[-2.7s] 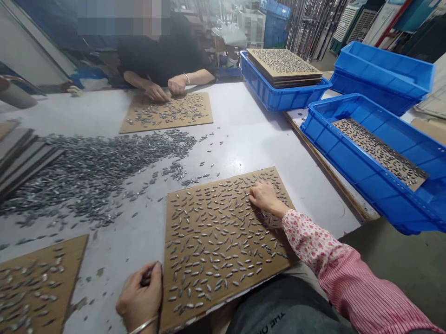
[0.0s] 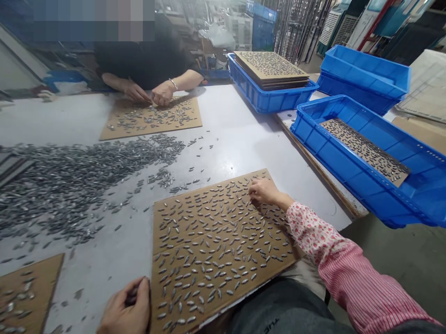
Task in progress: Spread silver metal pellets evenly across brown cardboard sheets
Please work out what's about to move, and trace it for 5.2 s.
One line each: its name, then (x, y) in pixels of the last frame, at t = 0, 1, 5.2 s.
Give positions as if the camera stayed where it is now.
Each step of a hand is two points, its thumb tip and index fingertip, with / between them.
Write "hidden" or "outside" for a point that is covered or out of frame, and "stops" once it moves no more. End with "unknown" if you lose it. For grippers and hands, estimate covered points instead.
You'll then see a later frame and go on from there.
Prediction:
right hand: (251, 196)/(251, 197) (252, 192)/(254, 192) (290, 186)/(288, 188)

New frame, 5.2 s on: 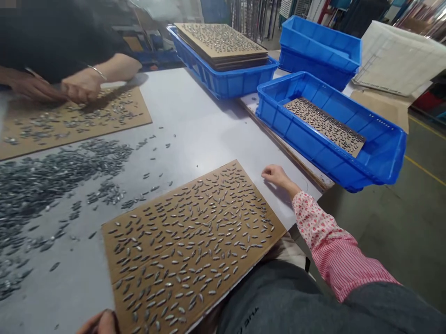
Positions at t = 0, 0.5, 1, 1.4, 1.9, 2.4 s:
right hand: (263, 174)/(262, 176) (263, 208)/(264, 208) (255, 213)/(258, 214) (255, 212)/(259, 214) (255, 211)/(258, 213) (243, 223)/(247, 222)

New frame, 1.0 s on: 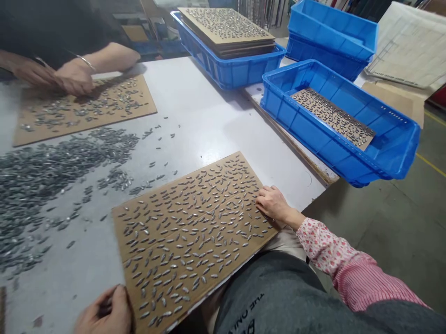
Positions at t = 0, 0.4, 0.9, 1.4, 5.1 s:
right hand: (256, 204)/(260, 206) (256, 204)/(260, 205) (257, 202)/(259, 205) (245, 214)/(248, 213) (261, 228)/(265, 226)

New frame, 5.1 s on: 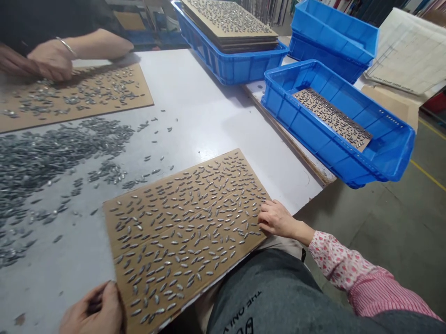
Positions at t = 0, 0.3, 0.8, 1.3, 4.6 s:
left hand: (109, 287)/(107, 285) (109, 285)/(108, 286) (110, 285)/(108, 286) (111, 286)/(108, 285) (97, 297)/(101, 295)
right hand: (258, 226)/(262, 224) (250, 235)/(255, 232) (244, 235)/(250, 233) (241, 237)/(247, 235) (263, 173)/(260, 178)

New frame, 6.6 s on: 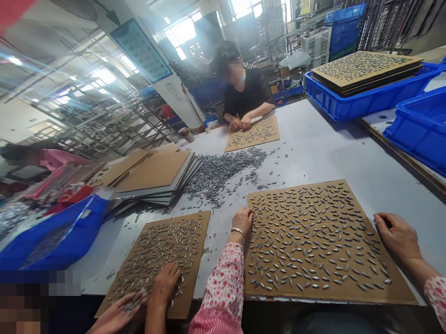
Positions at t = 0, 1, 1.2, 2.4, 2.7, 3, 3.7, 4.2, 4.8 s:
left hand: (253, 213)/(254, 213) (256, 208)/(256, 209) (256, 207)/(256, 208) (259, 213)/(259, 213) (261, 208)/(261, 209) (262, 207)/(262, 208) (258, 212)/(258, 213) (260, 211)/(259, 212) (260, 216)/(260, 217)

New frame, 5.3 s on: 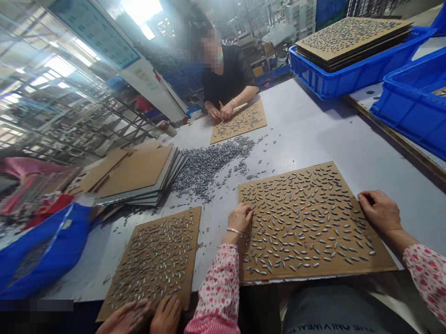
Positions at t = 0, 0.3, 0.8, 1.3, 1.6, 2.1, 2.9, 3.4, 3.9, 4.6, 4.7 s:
left hand: (252, 211)/(252, 212) (244, 207)/(245, 208) (247, 204)/(248, 206) (247, 204)/(248, 205) (238, 210)/(240, 210) (245, 211)/(246, 212) (241, 210)/(242, 209) (236, 237)/(236, 234) (239, 266)/(240, 260) (255, 272)/(257, 272) (256, 272)/(259, 272)
right hand: (360, 196)/(359, 197) (360, 196)/(360, 197) (360, 196)/(360, 197) (359, 196)/(359, 197) (360, 196)/(360, 197) (361, 196)/(361, 197) (361, 196)/(360, 197) (363, 196)/(363, 196) (357, 188)/(357, 185) (359, 192)/(355, 191) (359, 192)/(355, 192)

